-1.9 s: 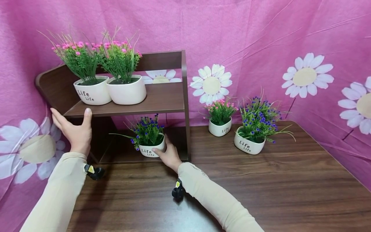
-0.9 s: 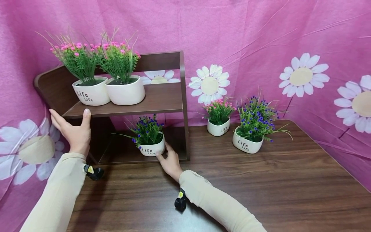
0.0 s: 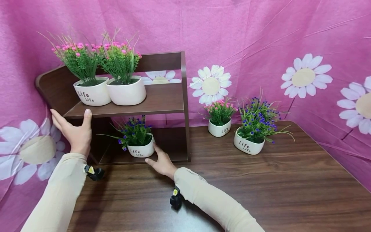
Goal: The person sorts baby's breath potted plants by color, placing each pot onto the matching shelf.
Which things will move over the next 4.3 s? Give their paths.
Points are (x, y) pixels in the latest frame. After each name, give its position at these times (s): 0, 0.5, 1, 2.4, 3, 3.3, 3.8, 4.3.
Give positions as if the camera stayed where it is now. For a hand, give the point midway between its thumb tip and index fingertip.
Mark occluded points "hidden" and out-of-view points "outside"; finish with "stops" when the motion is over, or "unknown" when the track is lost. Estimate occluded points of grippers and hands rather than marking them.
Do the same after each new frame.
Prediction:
right hand: (152, 151) (148, 153) (149, 153) (200, 155) (219, 136) (220, 132) (225, 129) (226, 127)

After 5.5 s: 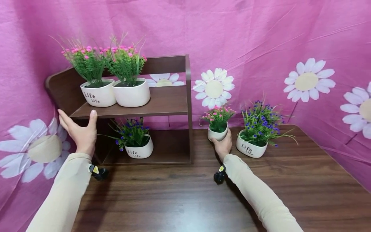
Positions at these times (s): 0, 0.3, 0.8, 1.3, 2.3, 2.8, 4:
pink baby's breath in white pot: (219, 126) (218, 125) (218, 125) (214, 126) (208, 130) (211, 127) (176, 106)
right hand: (224, 133) (224, 132) (222, 132) (219, 134) (215, 138) (219, 136) (183, 120)

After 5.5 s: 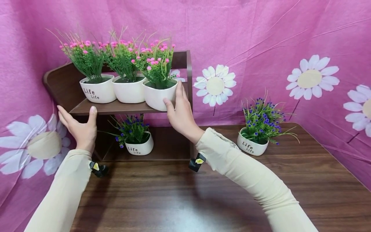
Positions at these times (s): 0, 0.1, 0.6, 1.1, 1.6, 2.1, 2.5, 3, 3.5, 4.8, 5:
pink baby's breath in white pot: (159, 79) (160, 78) (162, 75) (164, 71) (162, 71) stops
right hand: (176, 87) (176, 86) (177, 84) (179, 81) (178, 80) (177, 80) (173, 82) (170, 87) (172, 95) (220, 150) (236, 155)

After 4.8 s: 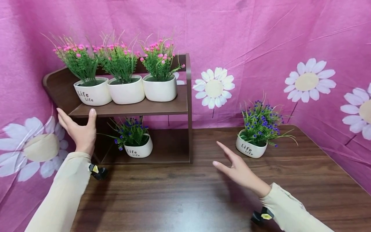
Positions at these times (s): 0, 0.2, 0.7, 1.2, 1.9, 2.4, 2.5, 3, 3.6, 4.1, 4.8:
purple baby's breath in white pot: (254, 138) (254, 138) (254, 138) (254, 138) (253, 138) (253, 139) (252, 139) (248, 142) (229, 151) (213, 157) (187, 162)
right hand: (220, 152) (235, 157) (264, 159) (271, 148) (263, 145) (263, 146) (263, 147) (259, 151) (240, 158) (224, 165) (199, 167)

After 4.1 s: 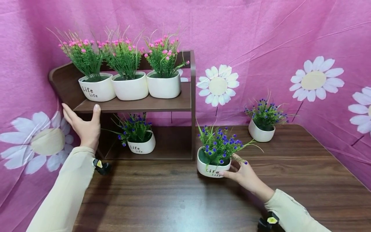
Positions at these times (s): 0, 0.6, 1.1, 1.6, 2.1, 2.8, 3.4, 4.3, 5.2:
purple baby's breath in white pot: (139, 137) (139, 137) (139, 137) (139, 137) (139, 137) (139, 137) (135, 136) (130, 135) (122, 135)
purple baby's breath in white pot: (216, 155) (189, 159) (170, 161) (167, 147) (167, 141) (164, 138) (162, 135) (157, 134) (149, 134)
right hand: (226, 163) (201, 165) (184, 165) (179, 152) (177, 146) (175, 142) (172, 141) (168, 142) (163, 149)

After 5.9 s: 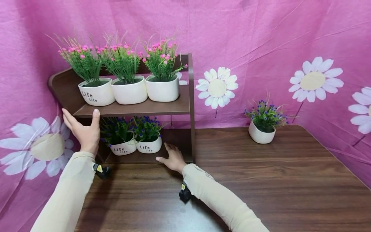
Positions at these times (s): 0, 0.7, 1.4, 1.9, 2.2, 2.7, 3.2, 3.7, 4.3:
right hand: (164, 151) (166, 157) (188, 164) (226, 154) (250, 146) (273, 139) (272, 133) stops

